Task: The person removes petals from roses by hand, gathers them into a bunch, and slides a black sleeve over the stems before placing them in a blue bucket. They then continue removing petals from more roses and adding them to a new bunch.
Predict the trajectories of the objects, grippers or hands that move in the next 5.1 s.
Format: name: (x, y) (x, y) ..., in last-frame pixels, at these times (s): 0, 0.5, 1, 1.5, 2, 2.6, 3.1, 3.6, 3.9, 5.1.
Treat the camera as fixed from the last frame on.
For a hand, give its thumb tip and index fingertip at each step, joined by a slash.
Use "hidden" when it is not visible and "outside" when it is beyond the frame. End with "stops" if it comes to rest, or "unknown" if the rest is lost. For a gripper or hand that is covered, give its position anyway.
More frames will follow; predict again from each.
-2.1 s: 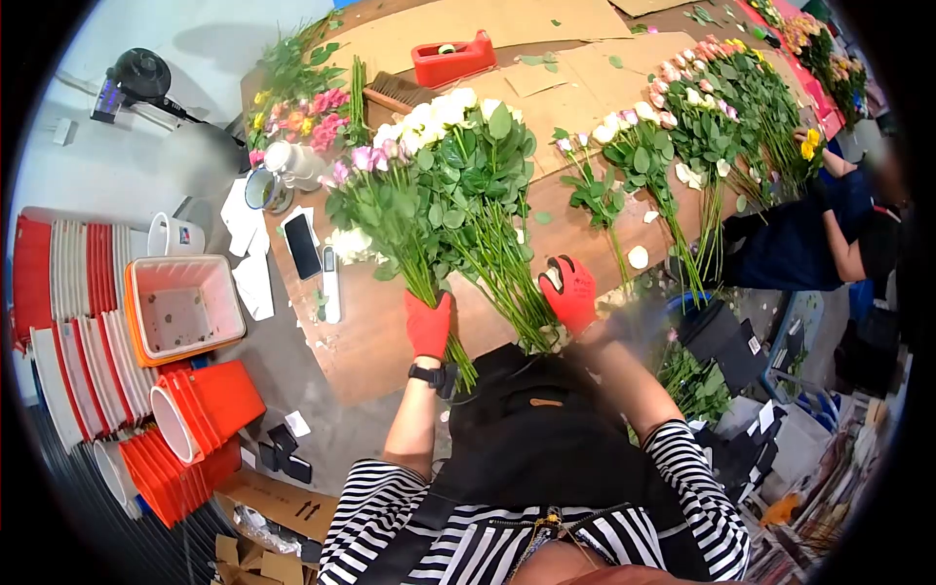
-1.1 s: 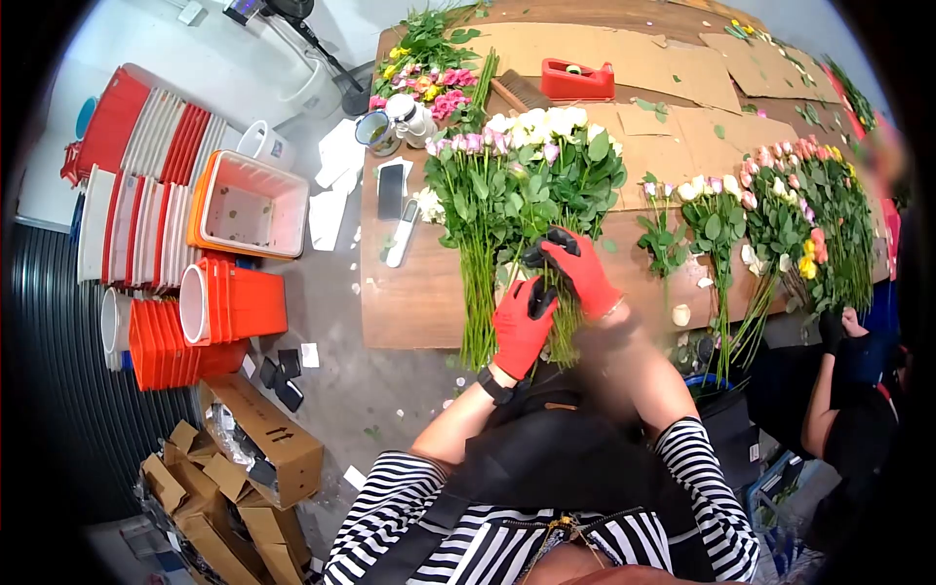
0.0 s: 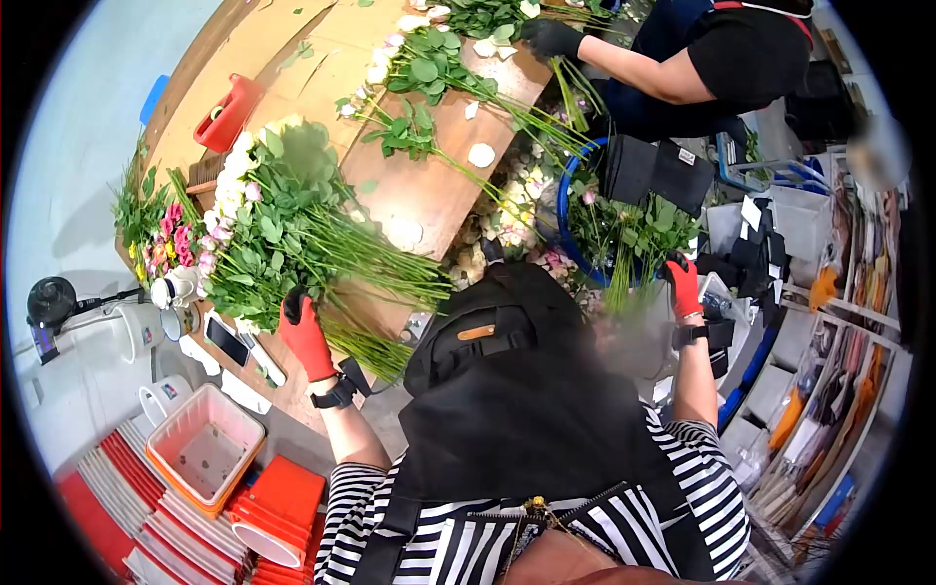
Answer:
single lavender rose: hidden hidden hidden (300, 248) (345, 149) (461, 232) (425, 218) (394, 216) (394, 215) (427, 199)
left hand: (305, 299)/(300, 290) (311, 329)/(295, 333) (332, 300)/(320, 303) (334, 290)/(325, 287) (335, 266)/(308, 235) (417, 285)/(391, 237) (386, 275)/(371, 252) (360, 266)/(334, 246) (362, 264)/(341, 251) (390, 261)/(376, 243)
right hand: (667, 260)/(667, 249) (596, 211)/(600, 197) (405, 279)/(385, 261) (366, 290)/(352, 269) (412, 208)/(388, 181) (486, 257)/(469, 240) (482, 278)/(461, 259) (409, 236)/(385, 192) (368, 248)/(351, 214) (418, 220)/(406, 197)

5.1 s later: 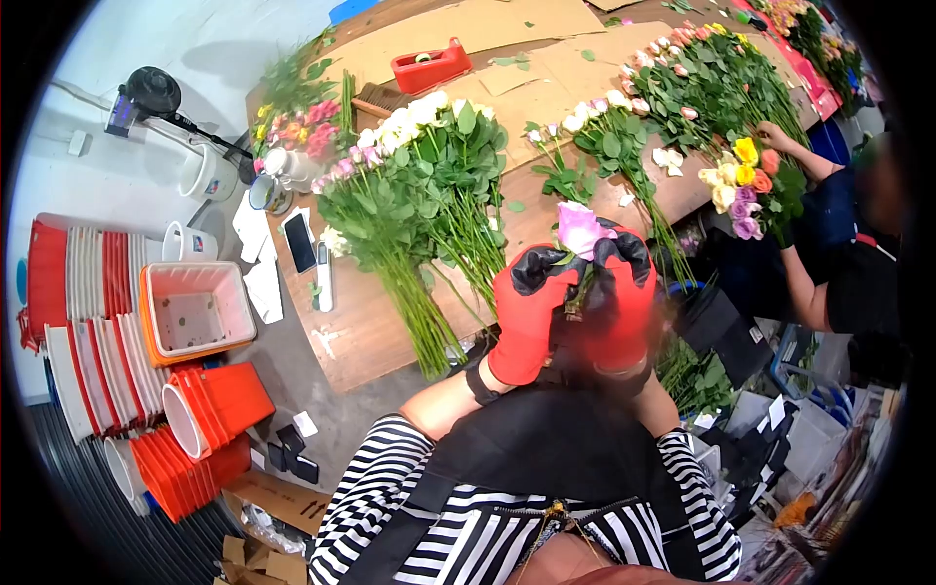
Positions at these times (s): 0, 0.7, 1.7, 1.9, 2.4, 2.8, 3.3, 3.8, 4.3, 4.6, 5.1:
single lavender rose: (579, 249) (545, 247) (558, 168) stops
small bunch of white roses: hidden hidden hidden (476, 167) (477, 164) (487, 150) (507, 148) (513, 170) (514, 258) (517, 271) (523, 272)
left hand: (563, 275)/(557, 255) (516, 242)/(521, 220) (420, 284)/(424, 271) (421, 282)/(427, 270) (455, 266)/(452, 257) (495, 254)/(480, 221) (496, 246)/(491, 217) (452, 185)/(473, 177) (515, 286)/(517, 278) (517, 297)/(507, 255) (527, 292)/(514, 253)
right hand: (603, 260)/(606, 239) (596, 333)/(596, 291) (486, 235)/(496, 222) (478, 220)/(489, 211) (481, 224)/(494, 209) (508, 216)/(514, 207) (532, 206)/(541, 192) (581, 291)/(583, 269) (576, 334)/(572, 305) (610, 279)/(617, 243) (585, 264)/(590, 239)

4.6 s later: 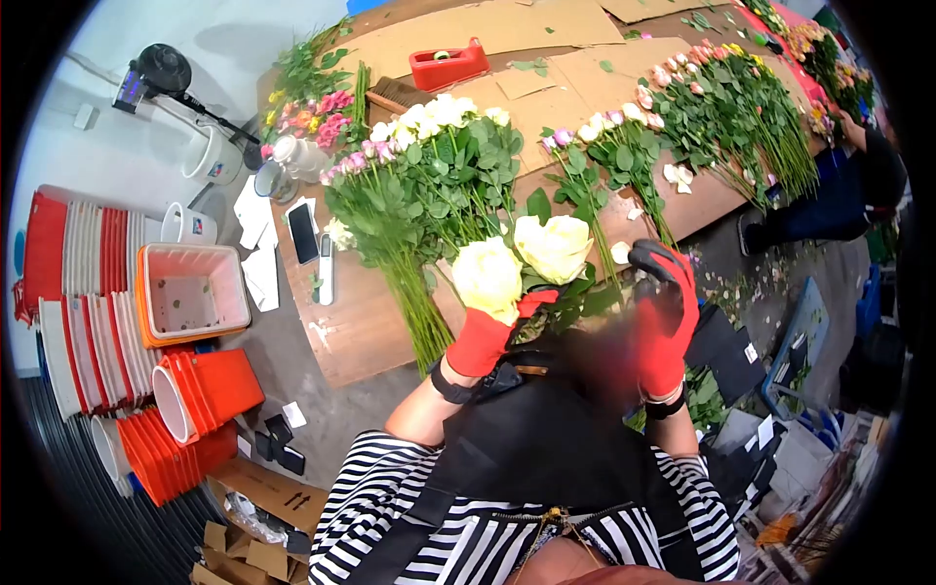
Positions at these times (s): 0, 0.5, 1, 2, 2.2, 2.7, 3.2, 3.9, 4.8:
small bunch of white roses: (532, 281) (539, 282) (523, 277) (540, 282) (540, 283) (525, 267) (549, 237) (558, 237) (553, 243)
left hand: (530, 306)/(523, 263) (540, 302)/(530, 262) (523, 294)/(525, 266) (535, 299)/(534, 268) (546, 298)/(525, 259) (525, 295)/(535, 264) (567, 274)/(559, 234) (578, 271)/(565, 227) (564, 282)/(567, 244)
right hand: (625, 295)/(636, 261) (603, 279)/(609, 255) (616, 298)/(615, 275) (641, 271)/(641, 235) (606, 270)/(616, 228) (643, 267)/(644, 228) (542, 291)/(579, 236) (606, 270)/(642, 203) (625, 264)/(647, 218)

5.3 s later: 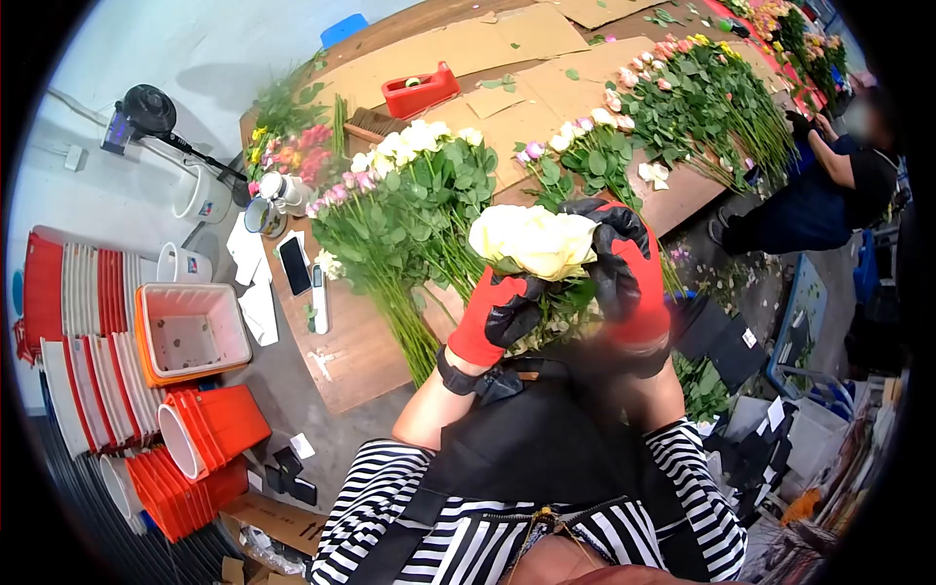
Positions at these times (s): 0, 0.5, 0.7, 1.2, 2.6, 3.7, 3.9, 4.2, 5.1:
small bunch of white roses: (538, 260) (452, 228) (466, 207) (464, 185) (536, 190) stops
single white rose: hidden hidden hidden hidden (472, 166) (525, 262) (520, 259) (533, 271) (518, 257)
left hand: (535, 309)/(544, 272) (395, 223)/(410, 203) (410, 194)/(424, 175) (418, 185)/(430, 169) (409, 233)/(421, 215) (523, 288)/(519, 278) (511, 284)/(515, 272) (532, 286)/(517, 262) (523, 278)/(497, 252)
right hand: (605, 242)/(586, 214) (569, 327)/(581, 255) (539, 329)/(557, 261) (547, 260)/(546, 232) (553, 268)/(555, 247) (555, 270)/(566, 238) (605, 264)/(596, 240) (554, 280)/(571, 236) (547, 273)/(560, 242)

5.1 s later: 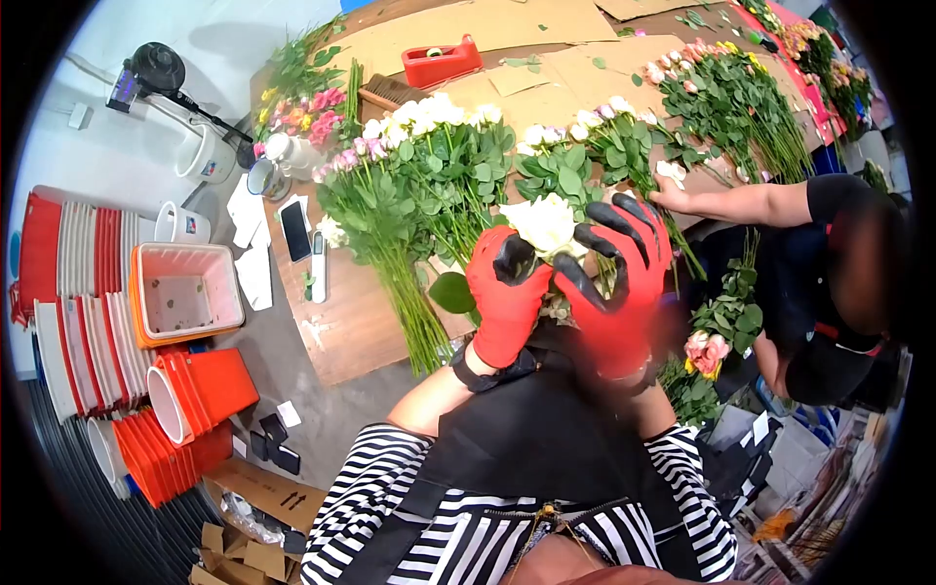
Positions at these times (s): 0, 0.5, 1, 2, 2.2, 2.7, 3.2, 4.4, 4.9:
small bunch of white roses: (559, 175) (559, 175) (559, 175) (559, 175) (559, 175) (559, 175) (559, 175) (559, 175) (578, 184)
single white rose: (541, 243) (537, 245) (545, 246) (541, 232) (554, 248) (560, 249) (561, 235) (461, 190) hidden
left hand: (542, 266)/(517, 235) (541, 263)/(507, 233) (543, 262)/(536, 231) (545, 261)/(543, 232) (554, 264)/(528, 228) (554, 272)/(514, 238) (557, 263)/(551, 240) (423, 181)/(425, 147) (483, 238)/(486, 216)
right hand: (573, 264)/(592, 233) (579, 259)/(595, 226) (595, 270)/(607, 240) (580, 304)/(594, 279) (593, 254)/(613, 216) (587, 254)/(607, 216) (634, 248)/(634, 216) (542, 321)/(551, 260) (611, 250)/(623, 234)

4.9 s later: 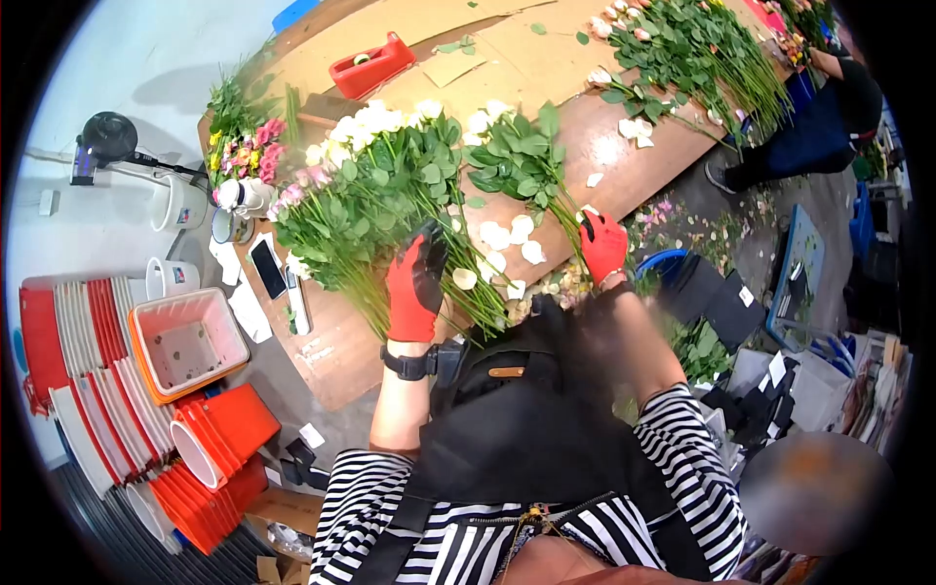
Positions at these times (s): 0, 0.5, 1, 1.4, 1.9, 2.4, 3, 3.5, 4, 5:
small bunch of white roses: (529, 168) (538, 150) (681, 69) (603, 59) (587, 79) stops
three lavender roses: hidden hidden hidden hidden hidden hidden hidden hidden (304, 233) (466, 254)
left hand: (432, 253)/(430, 229) (438, 272)/(433, 250) (464, 252)/(465, 237) (451, 245)/(456, 234) (388, 286)/(364, 283) (359, 297)/(341, 296) (362, 297)/(350, 295) (365, 293)/(350, 291) (376, 296)/(344, 285) (457, 295)/(439, 266)
right hand: (579, 230)/(589, 210) (594, 248)/(607, 226) (698, 161)/(710, 151) (661, 145)/(666, 134) (634, 154)/(647, 127) (451, 261)/(439, 230) (352, 269)/(362, 246) (354, 272)/(360, 257) (332, 270)/(339, 243) (570, 310)/(558, 286)

